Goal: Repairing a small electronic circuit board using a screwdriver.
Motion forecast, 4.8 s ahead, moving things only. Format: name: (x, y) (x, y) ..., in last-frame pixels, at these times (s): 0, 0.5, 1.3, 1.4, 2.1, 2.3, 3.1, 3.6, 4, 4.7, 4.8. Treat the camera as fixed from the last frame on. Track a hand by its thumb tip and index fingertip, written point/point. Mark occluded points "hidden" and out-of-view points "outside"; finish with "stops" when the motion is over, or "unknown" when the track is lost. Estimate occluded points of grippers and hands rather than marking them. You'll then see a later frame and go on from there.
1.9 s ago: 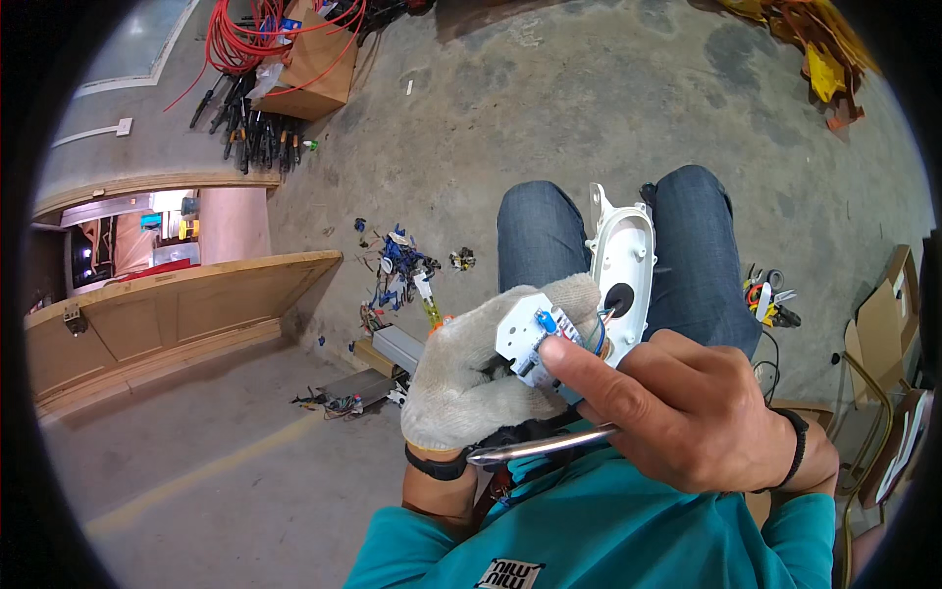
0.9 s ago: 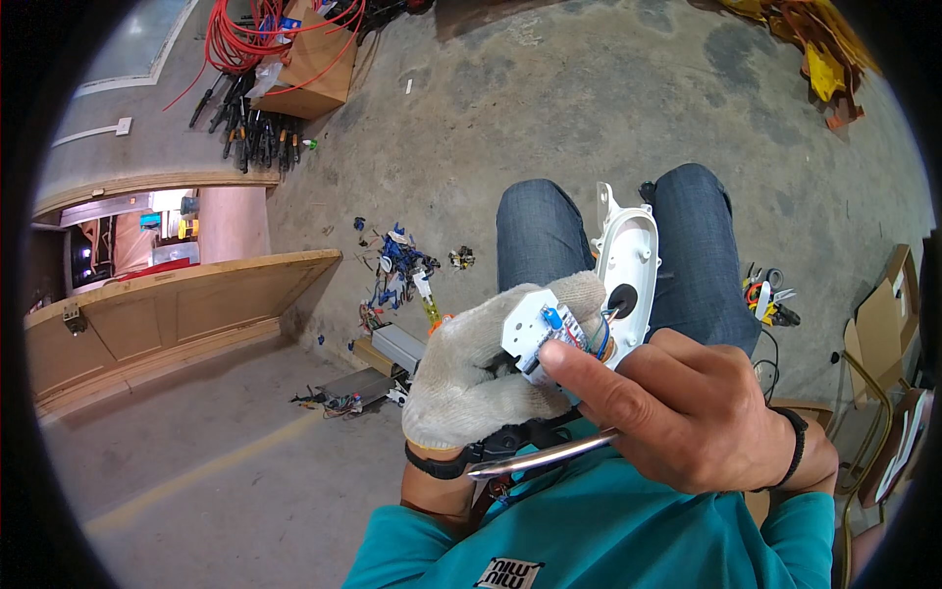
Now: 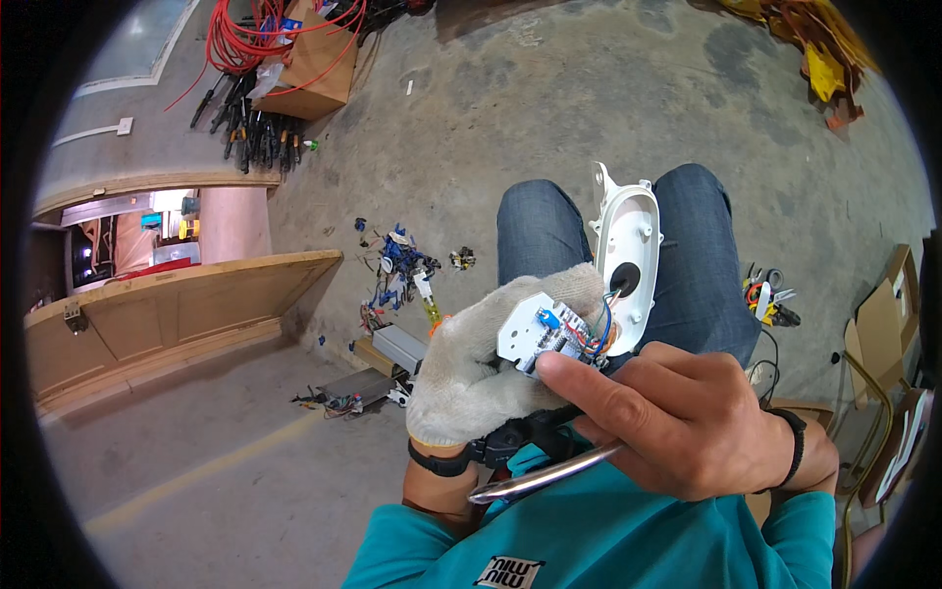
left hand: (576, 386)/(574, 283) (574, 388)/(561, 284) (558, 376)/(552, 282) (536, 355)/(548, 279) (498, 315)/(555, 274) (558, 379)/(562, 282) (510, 311)/(560, 275) (502, 320)/(555, 276) (501, 325)/(558, 280) (502, 320)/(557, 280) (516, 329)/(562, 281)
right hand: (618, 423)/(560, 358) (614, 423)/(559, 362) (603, 426)/(551, 356) (602, 424)/(551, 354) (612, 406)/(561, 341) (613, 402)/(564, 342) (620, 422)/(554, 359) stops

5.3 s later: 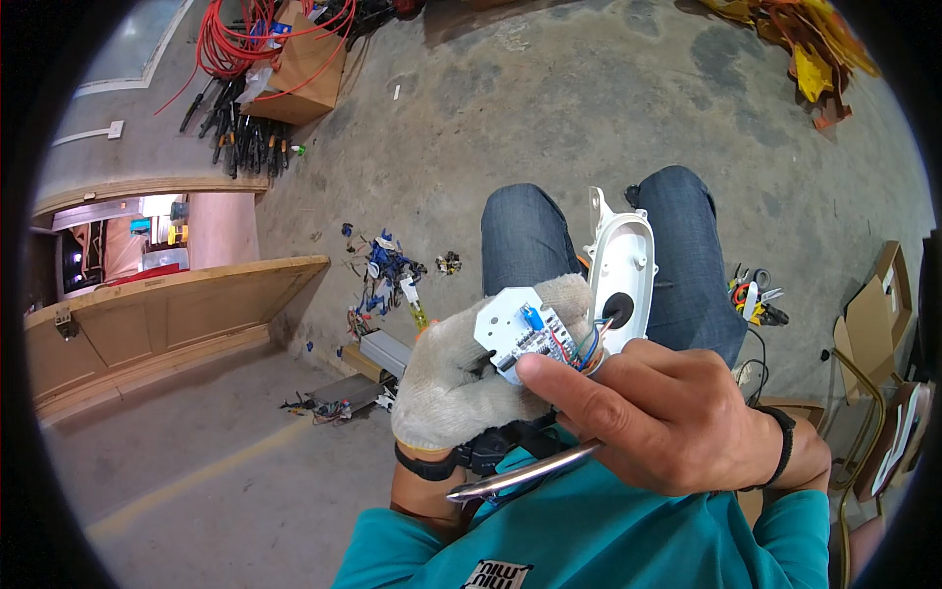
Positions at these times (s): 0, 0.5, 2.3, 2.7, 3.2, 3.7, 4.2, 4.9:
white circuit board with wires: (537, 345) (538, 346) (524, 348) (527, 350) (528, 353) (528, 358) (517, 344) (515, 343)
left hand: (487, 332)/(541, 288) (500, 348)/(542, 294) (482, 339)/(531, 298) (479, 341)/(529, 301) (479, 344)/(527, 301) (477, 347)/(521, 303) (475, 344)/(524, 297) (505, 376)/(513, 289)
right hand: (604, 423)/(540, 360) (595, 391)/(542, 365) (606, 413)/(550, 346) (607, 417)/(553, 348) (600, 415)/(549, 350) (596, 407)/(550, 356) (595, 414)/(547, 343) (606, 415)/(553, 347)

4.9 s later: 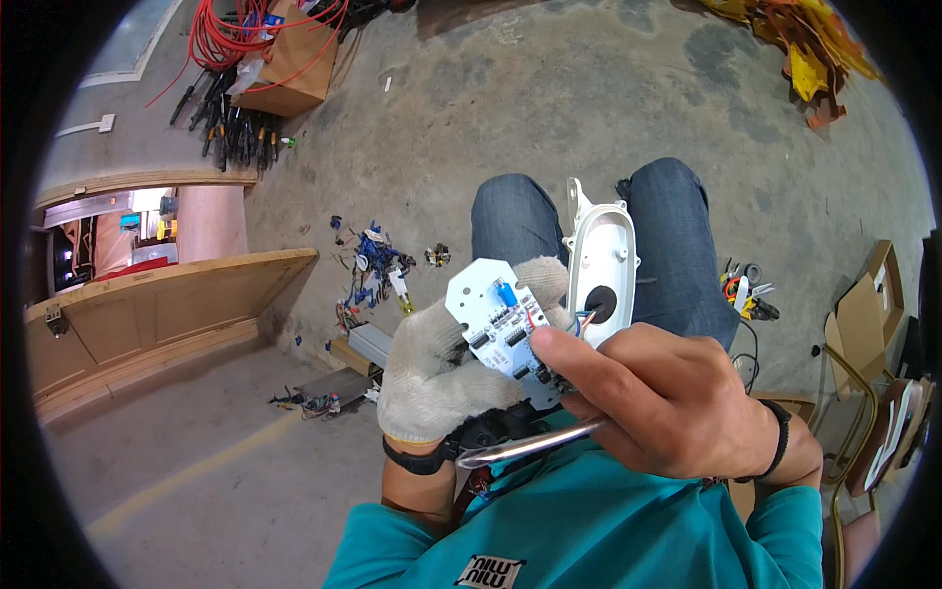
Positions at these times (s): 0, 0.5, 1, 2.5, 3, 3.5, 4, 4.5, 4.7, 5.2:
white circuit board with wires: (509, 330) (511, 327) (511, 326) (506, 315) (513, 318) (496, 304) (492, 299) (498, 291) (496, 283) (497, 277)
white oval plastic housing: (602, 274) (600, 273) (601, 273) (589, 270) (600, 271) (584, 265) (583, 267) (582, 259) (575, 250) (548, 235)
long screwdriver with black and red handle: (570, 434) (561, 436) (562, 439) (553, 441) (552, 440) (547, 444) (546, 452) (548, 435) (557, 426) (638, 286)
left hand: (499, 363)/(507, 274) (466, 344)/(509, 267) (500, 336)/(513, 276) (518, 378)/(518, 262) (538, 385)/(525, 262) (515, 347)/(496, 239) (504, 344)/(494, 240) (511, 329)/(498, 237) (505, 321)/(502, 228) (497, 315)/(507, 226)
right hand: (602, 403)/(549, 331) (597, 404)/(539, 337) (598, 410)/(543, 332) (598, 415)/(539, 343) (603, 409)/(556, 326) (585, 417)/(538, 341) (597, 421)/(537, 351) (603, 404)/(541, 348) (597, 406)/(544, 349) (579, 330)/(574, 303)

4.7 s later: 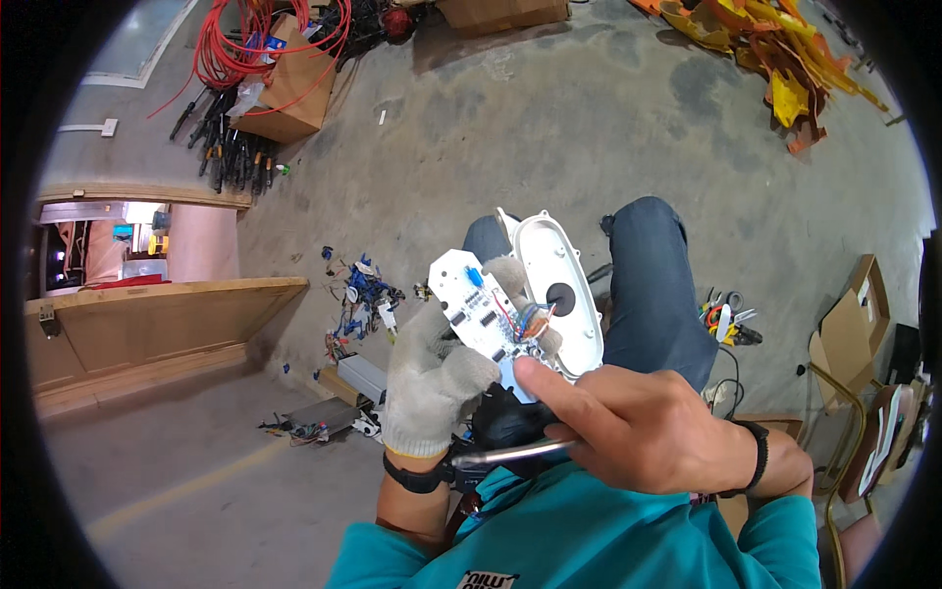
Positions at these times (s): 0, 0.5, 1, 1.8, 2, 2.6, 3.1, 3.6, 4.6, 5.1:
white circuit board with wires: (487, 320) (488, 314) (503, 323) (518, 315) (514, 314) (522, 320) (511, 320) (516, 326) (523, 325) (504, 316)
white oval plastic housing: (558, 290) (534, 278) (540, 266) (622, 265) (606, 259) (623, 261) (606, 237) (608, 246) (581, 264) (570, 289)
long screwdriver with black and red handle: (543, 448) (614, 321) (585, 294) (580, 290) (579, 288) (573, 294) (590, 263) (598, 267) (598, 271) (538, 417)
left hand: (496, 353)/(492, 269) (489, 349)/(497, 268) (514, 357)/(514, 275) (536, 353)/(519, 282) (529, 346)/(516, 284) (535, 362)/(516, 284) (518, 345)/(513, 281) (518, 351)/(518, 288) (526, 352)/(520, 279) (513, 333)/(504, 279)
right hand: (580, 430)/(530, 379) (562, 361)/(557, 337) (551, 342)/(544, 302) (555, 344)/(570, 323) (556, 339)/(565, 322) (552, 340)/(562, 328) (562, 311)/(574, 307) (563, 313)/(573, 309) (554, 334)/(567, 325) (558, 389)/(528, 331)

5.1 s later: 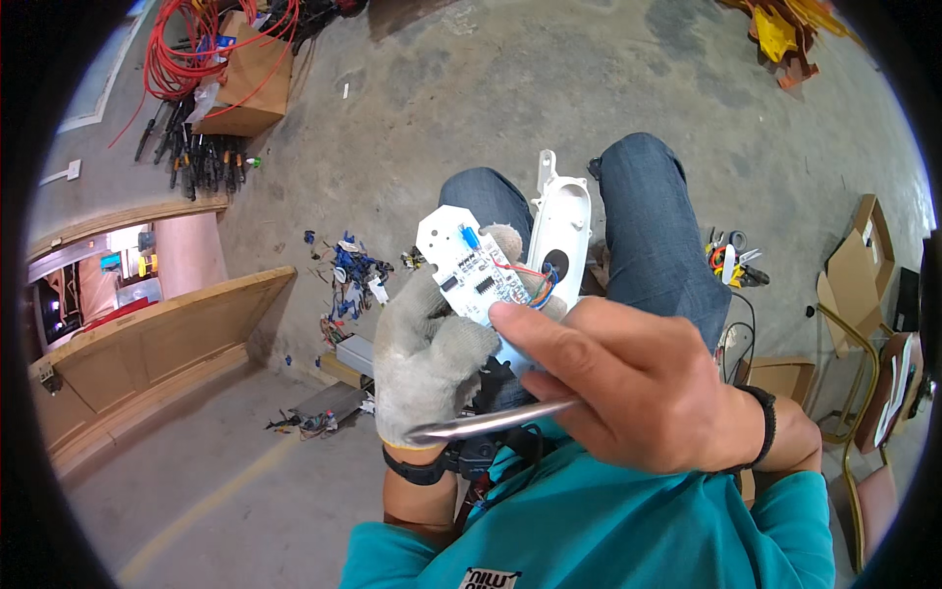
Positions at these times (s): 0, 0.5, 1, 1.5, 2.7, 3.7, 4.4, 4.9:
white circuit board with wires: (483, 289) (482, 289) (484, 296) (509, 309) (531, 322) stops
white oval plastic housing: (559, 247) (564, 240) (562, 246) (574, 200) (552, 230) (548, 232) stops
long screwdriver with black and red handle: (534, 412) (519, 412) (535, 413) (602, 217) (594, 237) (590, 241) stops
left hand: (492, 312)/(480, 242) (478, 306)/(471, 242) (478, 309)/(484, 248) (515, 353)/(508, 259) (541, 372)/(534, 278) (546, 380)/(537, 288) (547, 387)/(536, 288) (546, 373)/(535, 287)
right hand: (557, 371)/(510, 310) (547, 385)/(505, 306) (555, 384)/(518, 312) (563, 299)/(555, 255) (557, 341)/(549, 283) (560, 337)/(554, 293) (562, 330)/(559, 302) (558, 334)/(555, 302)

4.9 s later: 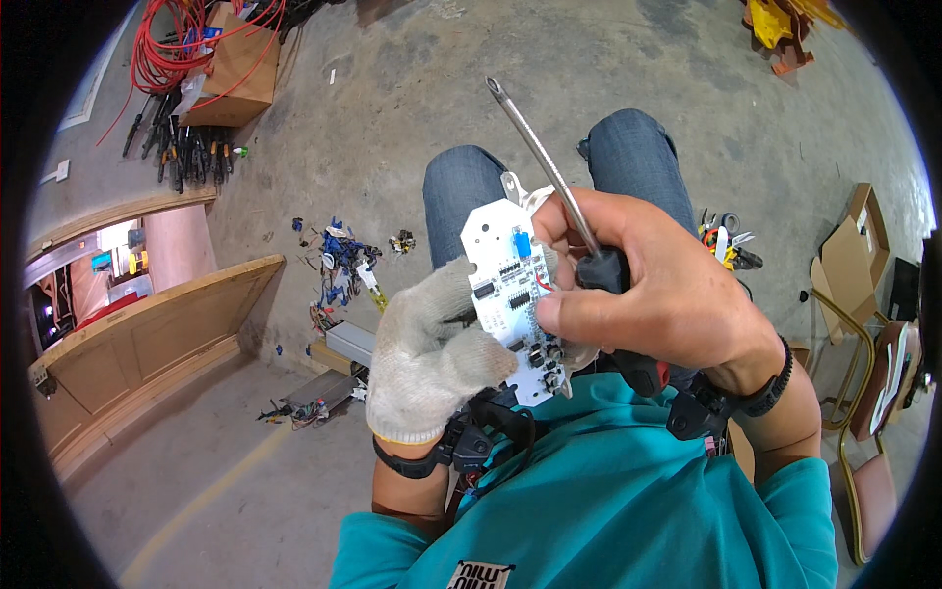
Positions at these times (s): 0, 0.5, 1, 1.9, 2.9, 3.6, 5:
white circuit board with wires: (514, 300) (521, 300) (523, 297) (470, 268) (475, 265) (470, 267) (474, 276)
white oval plastic housing: (528, 200) (531, 199) (536, 195) (544, 230) (558, 220) (558, 222) (569, 225)
long screwdriver with black and red handle: (573, 209) (571, 214) (566, 217) (525, 425) (530, 407) (521, 397) (535, 423)
left hand: (531, 346)/(520, 258) (541, 353)/(532, 261) (533, 349)/(529, 271) (460, 305)/(483, 227) (476, 300)/(471, 213) (460, 294)/(459, 214) (461, 315)/(488, 234)
right hand: (544, 306)/(541, 273) (552, 314)/(546, 269) (553, 324)/(556, 266) (548, 406)/(495, 300) (547, 421)/(502, 272) (556, 407)/(486, 289) (562, 376)/(498, 293)

